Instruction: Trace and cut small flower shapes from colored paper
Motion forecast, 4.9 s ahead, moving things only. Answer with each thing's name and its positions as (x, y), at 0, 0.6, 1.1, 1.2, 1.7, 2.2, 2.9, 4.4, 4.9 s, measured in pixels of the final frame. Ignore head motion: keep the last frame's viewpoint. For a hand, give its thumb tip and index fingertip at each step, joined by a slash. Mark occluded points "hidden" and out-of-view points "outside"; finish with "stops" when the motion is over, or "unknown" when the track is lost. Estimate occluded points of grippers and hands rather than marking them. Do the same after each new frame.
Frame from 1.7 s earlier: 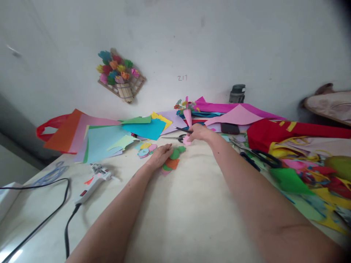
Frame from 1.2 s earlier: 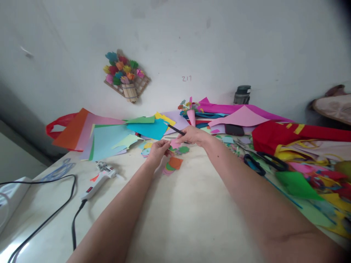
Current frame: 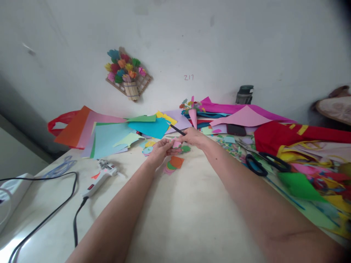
black pen: (177, 130) (177, 130) (180, 129) (179, 128) (178, 131) (178, 129) (205, 133) (198, 146) (199, 145)
small pink paper piece: (176, 145) (176, 145) (176, 143) (176, 143) (176, 145) (174, 142) (173, 144) (196, 159) (198, 157)
right hand: (175, 140)/(179, 141) (175, 141)/(178, 141) (176, 136)/(179, 140) (176, 137)/(179, 140) (176, 143)/(180, 142) (174, 141)/(177, 139) (204, 135)/(207, 139) (196, 156)/(199, 156) (199, 155)/(201, 156)

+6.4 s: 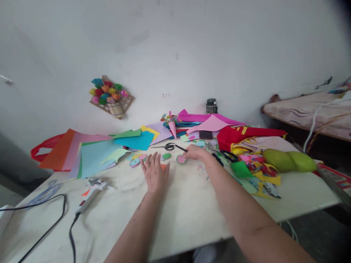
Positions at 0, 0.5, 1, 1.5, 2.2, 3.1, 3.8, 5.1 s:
black pen: (182, 148) (180, 150) (178, 153) (177, 153) (192, 145) (186, 144) (185, 142) (187, 145)
left hand: (169, 165)/(162, 155) (166, 161)/(168, 157) (174, 171)/(178, 164) (180, 169)/(182, 163) (182, 171)/(182, 162) stops
right hand: (183, 159)/(185, 159) (181, 160)/(183, 160) (180, 161)/(182, 161) (179, 161)/(181, 161) (183, 144)/(183, 149) (181, 149)/(183, 143) (185, 137)/(184, 142) (180, 149)/(181, 151)

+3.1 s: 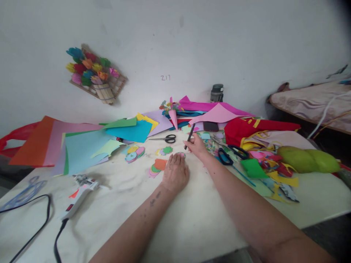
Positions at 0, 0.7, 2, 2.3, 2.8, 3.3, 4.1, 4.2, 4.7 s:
right hand: (184, 142)/(186, 135) (191, 129)/(188, 134) (183, 142)/(184, 143) (183, 142)/(182, 146) (182, 145)/(183, 148) (184, 141)/(185, 145) (182, 144)/(183, 147) stops

